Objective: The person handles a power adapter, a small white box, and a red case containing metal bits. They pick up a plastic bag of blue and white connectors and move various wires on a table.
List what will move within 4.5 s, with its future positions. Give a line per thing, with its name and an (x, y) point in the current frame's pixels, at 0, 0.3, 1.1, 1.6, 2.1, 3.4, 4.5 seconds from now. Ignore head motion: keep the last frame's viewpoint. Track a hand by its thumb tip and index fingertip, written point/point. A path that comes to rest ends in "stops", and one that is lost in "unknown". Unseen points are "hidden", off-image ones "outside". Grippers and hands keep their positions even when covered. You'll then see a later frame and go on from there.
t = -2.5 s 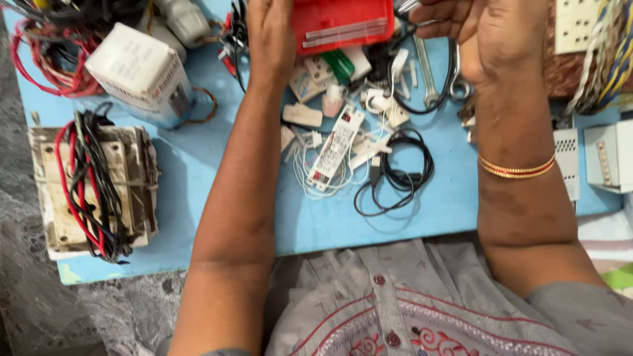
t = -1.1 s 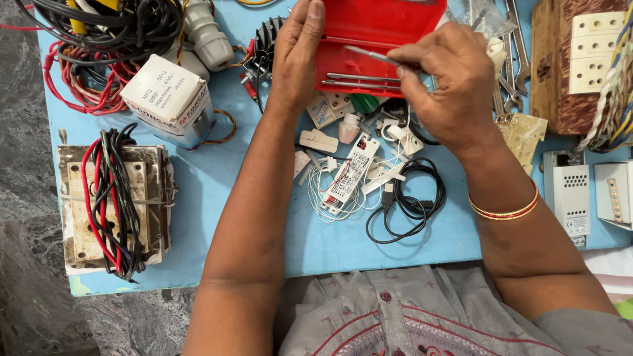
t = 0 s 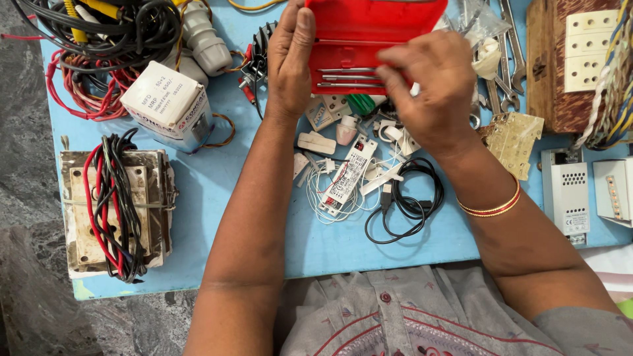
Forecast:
red plastic bit case: (364, 42) (364, 31) (379, 27) (378, 26) (371, 24) (377, 31) (364, 14)
metal screwdriver bit: (350, 70) (363, 58) (378, 54) (381, 51) (380, 50) (389, 53) (375, 53)
left hand: (303, 20)/outside (292, 13)/outside (340, 61)/outside (328, 66)/outside (327, 68)/outside (333, 27)/outside (348, 58)/outside
right hand: (385, 67)/(391, 60) (431, 30)/(448, 1) (428, 30)/(413, 17) (440, 33)/(429, 13) (411, 51)/(421, 40) (402, 61)/(411, 49) (414, 46)/(422, 12)

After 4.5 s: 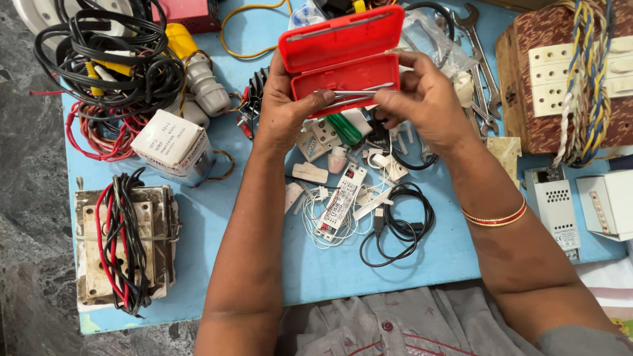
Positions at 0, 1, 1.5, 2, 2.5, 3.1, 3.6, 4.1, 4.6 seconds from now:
red plastic bit case: (343, 61) (354, 75) (355, 74) (354, 76) (339, 69) (347, 73) (351, 75) (350, 92) (352, 73)
left hand: (332, 99)/(309, 42) (333, 107)/(320, 43) (333, 105)/(322, 46) (331, 107)/(324, 50) (318, 102)/(309, 55) (321, 107)/(314, 52) (326, 108)/(318, 52) (330, 109)/(323, 56) (297, 73)/(314, 40)
right hand: (389, 86)/(395, 56) (387, 87)/(386, 70) (386, 89)/(385, 68) (388, 84)/(384, 69) (395, 81)/(380, 68) (388, 87)/(379, 71) (379, 93)/(375, 69) (375, 97)/(375, 76) (404, 67)/(376, 63)

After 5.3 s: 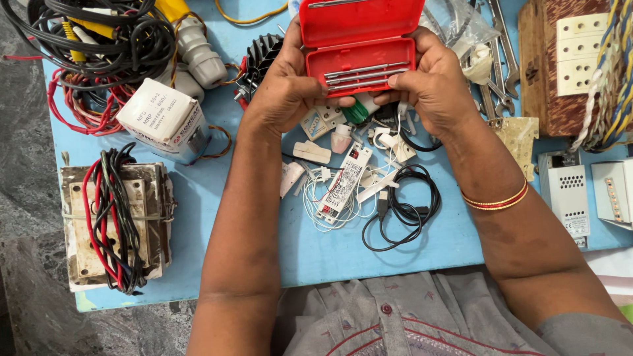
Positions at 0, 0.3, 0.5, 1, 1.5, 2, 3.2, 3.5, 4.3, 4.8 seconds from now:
red plastic bit case: (360, 44) (362, 44) (356, 42) (356, 44) (358, 59) (356, 57) (300, 48) (332, 53) stops
green-handled screwdriver: (355, 111) (355, 111) (355, 111) (355, 111) (355, 111) (355, 111) (464, 42) (422, 56) (424, 55) (408, 58)
white plug adapter with tab and blue label: (369, 102) (369, 102) (369, 102) (369, 102) (369, 102) (369, 102) (369, 102) (369, 102) (361, 108) (353, 105)
left hand: (327, 90)/(319, 5) (325, 96)/(321, 4) (321, 92)/(319, 5) (298, 47)/(320, 8) (284, 32)/(327, 25) (317, 60)/(322, 19) (287, 44)/(279, 18) (316, 53)/(306, 38) (356, 126)/(362, 113) (340, 88)/(348, 66)
right hand: (392, 76)/(388, 33) (389, 78)/(388, 28) (394, 68)/(392, 21) (440, 28)/(390, 22) (452, 30)/(396, 13) (386, 80)/(399, 11) (472, 20)/(472, 17) (433, 42)/(433, 37) (414, 53)/(422, 55) (396, 67)/(399, 53)

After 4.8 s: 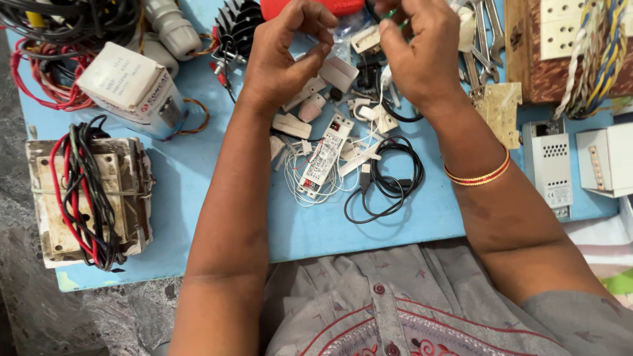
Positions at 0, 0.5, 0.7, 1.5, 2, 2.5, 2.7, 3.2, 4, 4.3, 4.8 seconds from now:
green-handled screwdriver: (396, 18) outside stops
white plug adapter with tab and blue label: (338, 72) (362, 25) (356, 20) (360, 20) (373, 25) (355, 43) (355, 39) (340, 30) outside (345, 7) (355, 7)
white plug adapter with tab and blue label: (276, 146) (276, 146) (276, 146) hidden hidden (253, 153) (241, 143) (284, 75) (318, 19) (322, 16) (326, 26)
left hand: (325, 55)/(332, 28) (313, 19)/(314, 2) (336, 47)/(332, 12) (322, 22)/outside (288, 120)/(285, 86) (262, 166)/(230, 137) (250, 149)/(234, 123) (292, 93)/(270, 73) (313, 38)/outside (319, 44)/(309, 5) (324, 50)/(315, 12)
right hand: (384, 29)/(386, 14) (355, 45)/(368, 26) (355, 30)/(377, 16) (352, 48)/(373, 15) (361, 39)/(386, 10) (346, 50)/(359, 25) (344, 49)/(359, 25) (336, 50)/(353, 17) (368, 19)/(371, 6) (354, 33)/(360, 21) (368, 20)/(377, 10)

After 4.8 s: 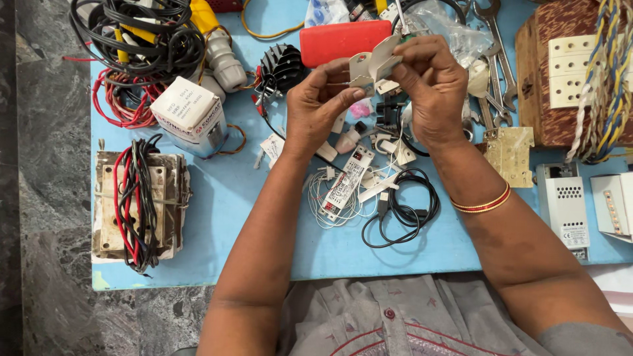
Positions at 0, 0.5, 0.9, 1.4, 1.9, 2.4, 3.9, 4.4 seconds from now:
white plug adapter with tab and blue label: (386, 58) (371, 65) (365, 69) (358, 77) (378, 61) (372, 73) (379, 80) (365, 71)
white plug adapter with tab and blue label: (361, 72) (344, 59) (340, 58) (334, 56) (352, 67) (363, 69) (361, 69) (344, 59)
left hand: (357, 91)/(351, 62) (340, 80)/(328, 52) (338, 77)/(323, 55) (330, 72)/(321, 53) (344, 81)/(336, 59) (356, 90)/(346, 58) (370, 102)/(358, 63) (354, 87)/(340, 51)
right hand: (395, 69)/(403, 61) (382, 77)/(384, 67) (374, 83)/(379, 73) (360, 92)/(367, 82) (382, 78)/(390, 67) (374, 85)/(383, 60) (395, 62)/(399, 57) (388, 70)/(388, 49)

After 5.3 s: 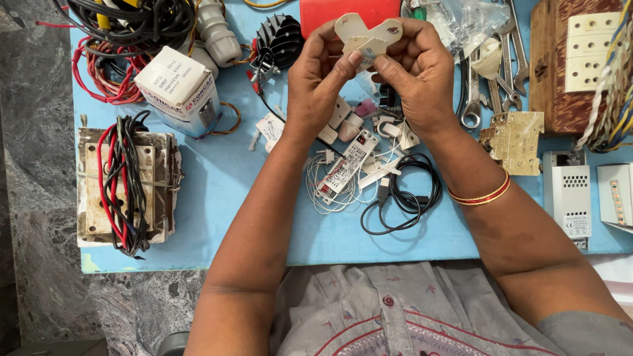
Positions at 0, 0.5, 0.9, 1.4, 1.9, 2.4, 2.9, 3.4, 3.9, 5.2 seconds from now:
white plug adapter with tab and blue label: (376, 43) (373, 55) (383, 47) (409, 46) (397, 62) (386, 65) (369, 79) (367, 78) (363, 77) (361, 86)
white plug adapter with tab and blue label: (353, 33) (379, 35) (372, 67) (362, 41) (378, 53) (371, 50) (368, 46) (370, 47) (353, 48) (355, 49)
left hand: (359, 56)/(346, 20) (381, 78)/(366, 16) (382, 77)/(372, 37) (359, 61)/(354, 26) (372, 73)/(372, 39) (365, 66)/(364, 41) (361, 64)/(355, 36) (366, 65)/(362, 43) (357, 65)/(343, 46) (358, 65)/(349, 52)
right hand: (378, 57)/(390, 26) (400, 43)/(397, 35) (414, 36)/(411, 30) (438, 23)/(432, 21) (409, 35)/(409, 32) (397, 43)/(398, 43) (386, 52)/(385, 50) (387, 57)/(381, 54) (370, 84)/(377, 71) (367, 89)/(373, 84)

